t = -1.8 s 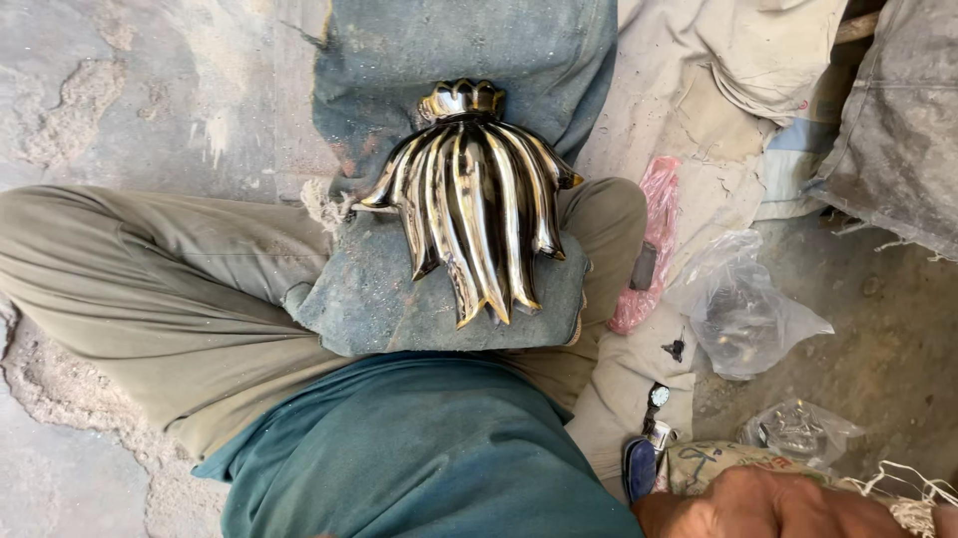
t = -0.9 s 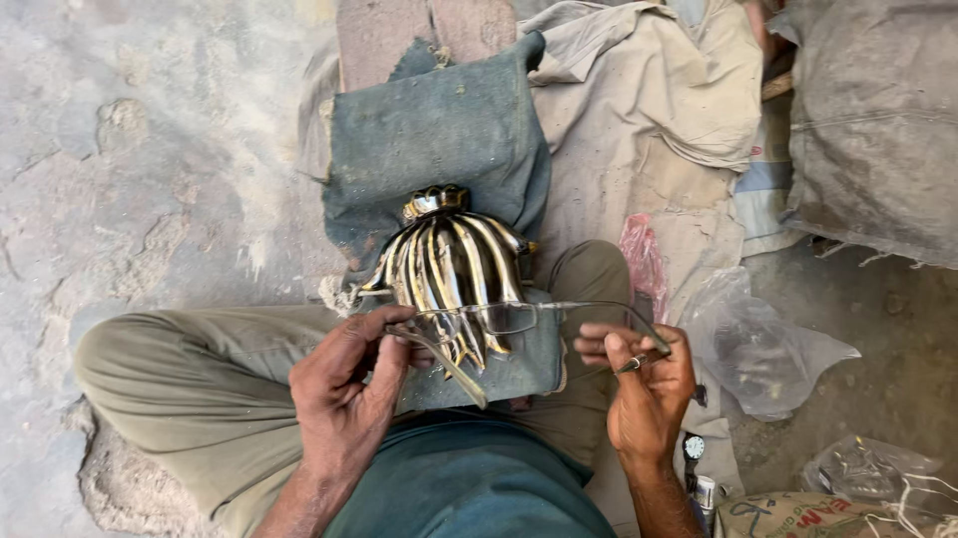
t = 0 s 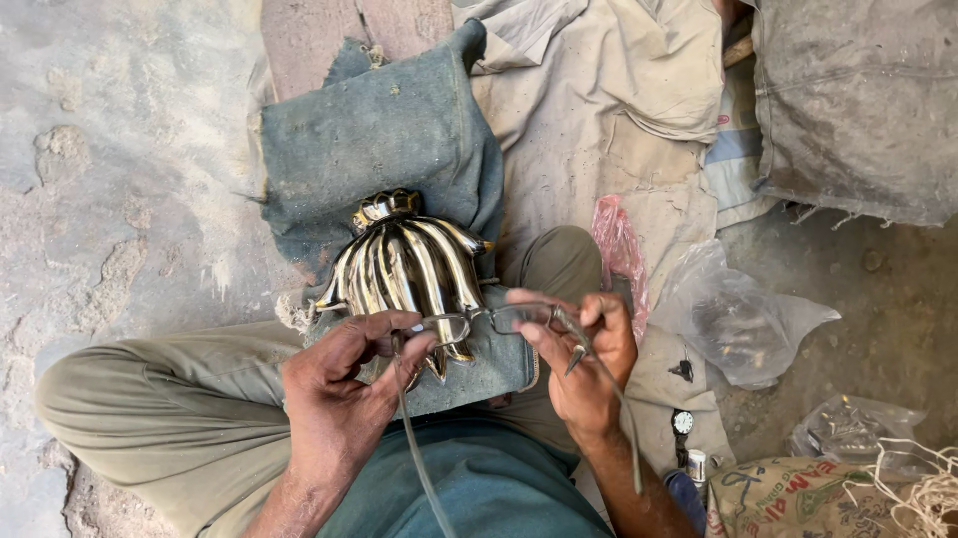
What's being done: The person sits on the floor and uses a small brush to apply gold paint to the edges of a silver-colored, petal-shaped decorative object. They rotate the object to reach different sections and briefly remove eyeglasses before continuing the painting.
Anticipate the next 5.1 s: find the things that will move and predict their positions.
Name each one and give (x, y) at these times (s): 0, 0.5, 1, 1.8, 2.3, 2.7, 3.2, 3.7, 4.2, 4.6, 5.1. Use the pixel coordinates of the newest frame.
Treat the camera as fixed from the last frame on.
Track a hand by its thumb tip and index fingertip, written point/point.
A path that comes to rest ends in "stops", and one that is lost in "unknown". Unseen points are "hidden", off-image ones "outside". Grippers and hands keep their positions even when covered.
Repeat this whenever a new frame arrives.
shiny petal-shaped metal ornament: (403, 273) (403, 273) (403, 273) (403, 273) (403, 273) (403, 273) (403, 273) (403, 273) (403, 273) (403, 273) (433, 292)
thin-framed eyeglasses: (479, 320) (466, 340) (469, 343) (478, 332) (459, 315) (472, 373) hidden hidden hidden hidden hidden
small slim hand tool: (576, 356) (578, 361) (569, 364) (574, 381) (651, 398) (629, 420) hidden hidden hidden (650, 357) (650, 345)
left hand: (424, 347)/(411, 319) (416, 331)/(426, 322) (437, 351)/(427, 316) (444, 344)/(444, 319) (398, 316)/(420, 305) (386, 401)/(383, 368) (339, 522)/(353, 488) (350, 493)/(358, 463) (367, 448)/(374, 417) (362, 356)/(366, 328) (403, 229)/(387, 264)
right hand: (536, 330)/(576, 318) (522, 308)/(518, 295) (500, 350)/(501, 307) (513, 327)/(521, 306) (601, 344)/(628, 309) (581, 346)/(591, 324) (641, 413)/(660, 392) (681, 484)/(706, 459) (695, 500)/(722, 469) (617, 328)/(627, 303) (620, 360)/(662, 314)

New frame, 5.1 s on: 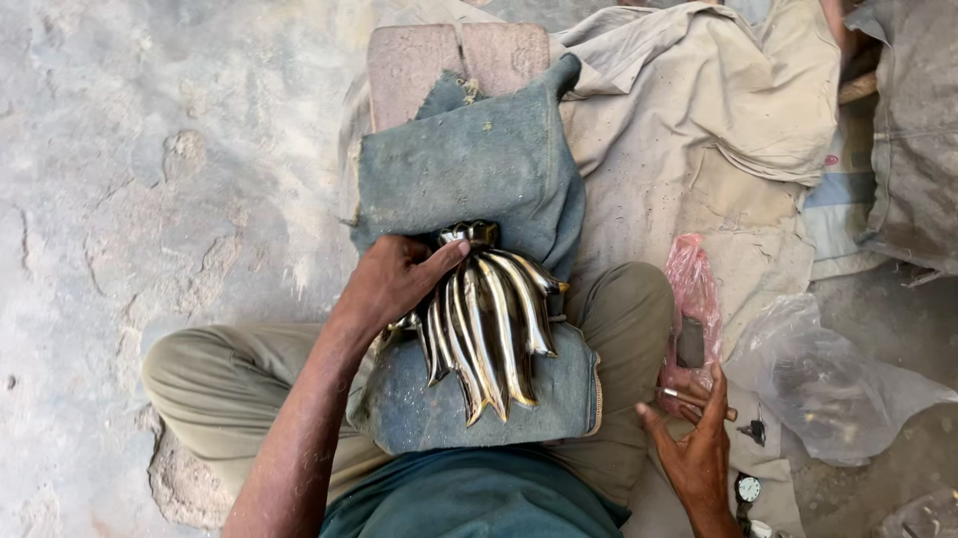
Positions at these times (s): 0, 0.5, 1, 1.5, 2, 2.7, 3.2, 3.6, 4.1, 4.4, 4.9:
shiny petal-shaped metal ornament: (479, 311) (489, 301) (496, 321) (482, 333) (473, 339) (470, 343) (466, 347) (470, 346) (474, 341) stops
small slim hand tool: (692, 400) (698, 394) (578, 331) (540, 307) (519, 301) (525, 300) (516, 311) (518, 325) (522, 336) (525, 343) (528, 359)
left hand: (462, 246)/(438, 276) (477, 257)/(471, 239) (492, 246)/(502, 216) (483, 233)/(500, 215) (483, 239)/(503, 217) (482, 240)/(500, 219) (479, 241)/(496, 215) (480, 239)/(498, 211) (479, 237)/(496, 206) stops
right hand: (656, 410)/(709, 371) (689, 400)/(696, 393) (558, 341)/(570, 320) (510, 312)/(520, 288) (493, 301)/(497, 283) (490, 299)/(492, 281) (488, 313)/(488, 298) (487, 326)/(484, 316) (489, 339)/(488, 330) (490, 348)/(487, 343) (493, 363)/(490, 357)

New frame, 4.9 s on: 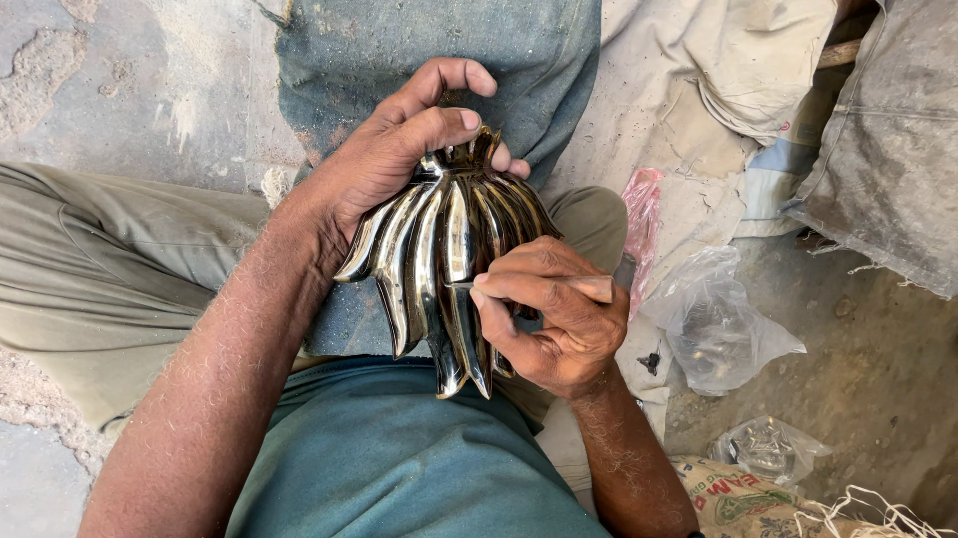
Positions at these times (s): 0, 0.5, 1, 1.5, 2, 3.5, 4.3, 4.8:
small slim hand tool: (530, 287) (527, 302) (526, 320) (530, 334) (532, 346) (515, 216) (515, 236) (518, 257)
left hand: (471, 122)/(491, 83) (470, 119)/(488, 81) (467, 120)/(486, 79) (468, 118)/(485, 74) (472, 118)/(490, 73) (470, 111)/(499, 122) (465, 111)/(492, 121) (465, 110)/(491, 118)
right hand: (480, 289)/(487, 281) (481, 305)/(486, 296) (476, 325)/(482, 315) (481, 342)/(485, 331) (485, 356)/(491, 348) (475, 214)/(484, 197) (471, 241)/(478, 228) (472, 260)/(481, 253)

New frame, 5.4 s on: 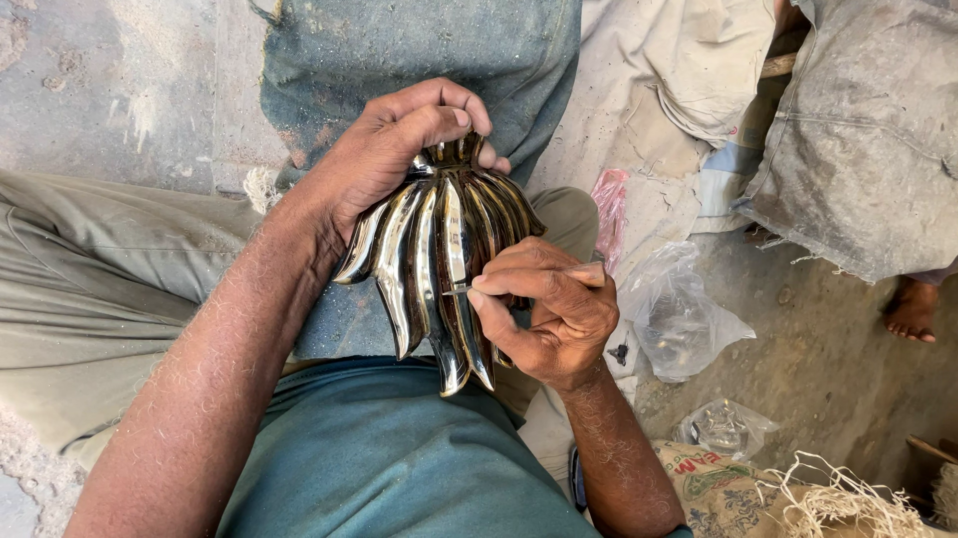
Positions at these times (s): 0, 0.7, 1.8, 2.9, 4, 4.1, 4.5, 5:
small slim hand tool: (524, 284) (521, 302) (522, 327) (540, 296) (517, 188) (517, 189) (518, 194) (509, 215)
left hand: (463, 119)/(485, 128) (458, 120)/(484, 126) (454, 119)/(480, 125) (438, 118)/(464, 119) (448, 142)/(465, 134) (449, 142)/(466, 134) (448, 142)/(466, 135) (446, 134)/(467, 130)
right hand: (475, 289)/(488, 281) (476, 309)/(483, 302) (475, 339)/(482, 334) (497, 300)/(515, 288) (460, 188)/(463, 167) (460, 187)/(461, 166) (461, 199)/(461, 179) (462, 224)/(459, 210)

